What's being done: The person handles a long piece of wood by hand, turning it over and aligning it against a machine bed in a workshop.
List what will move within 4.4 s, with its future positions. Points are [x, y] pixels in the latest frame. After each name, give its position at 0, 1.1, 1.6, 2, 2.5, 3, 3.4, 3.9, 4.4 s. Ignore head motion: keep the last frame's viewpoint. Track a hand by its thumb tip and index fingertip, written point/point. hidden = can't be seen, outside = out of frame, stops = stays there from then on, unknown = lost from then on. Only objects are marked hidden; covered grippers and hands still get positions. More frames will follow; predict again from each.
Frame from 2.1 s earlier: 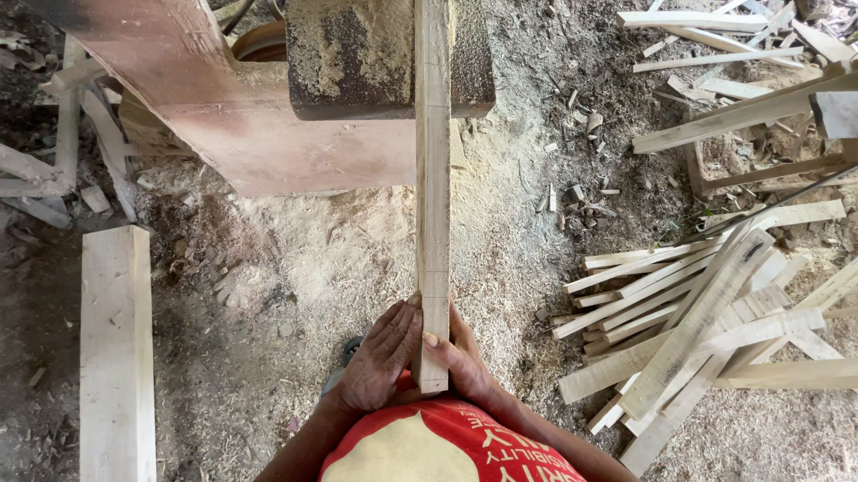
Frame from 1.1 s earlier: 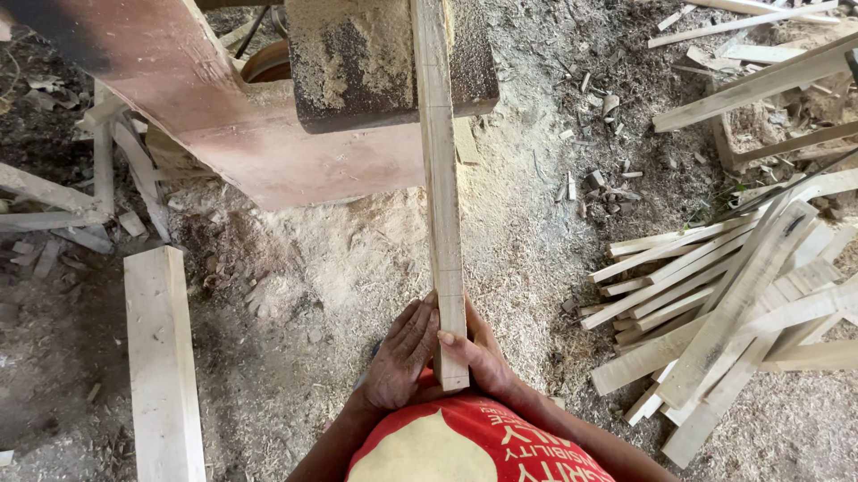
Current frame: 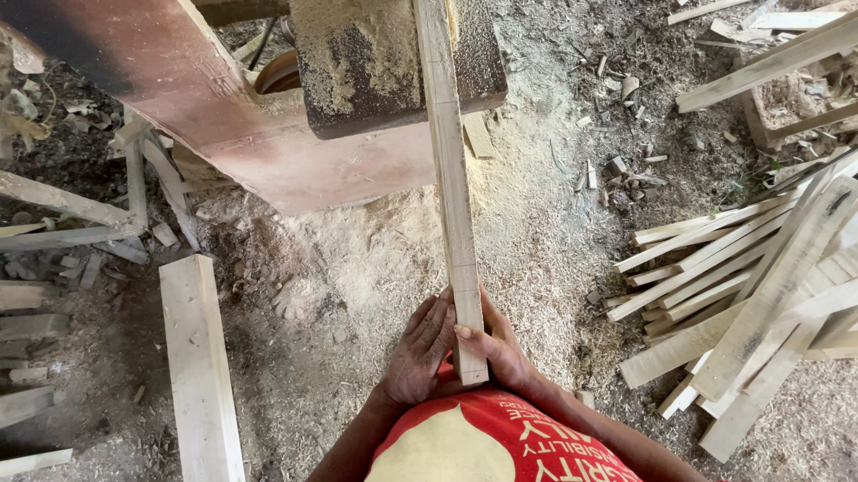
left hand: [474, 372]/[454, 306] [479, 365]/[460, 301] [481, 370]/[459, 301] [478, 368]/[459, 302] [477, 368]/[458, 301] [477, 364]/[459, 301] [467, 344]/[462, 302] [471, 343]/[461, 296] [473, 351]/[460, 297]
right hand: [463, 333]/[466, 278] [468, 322]/[468, 275] stops

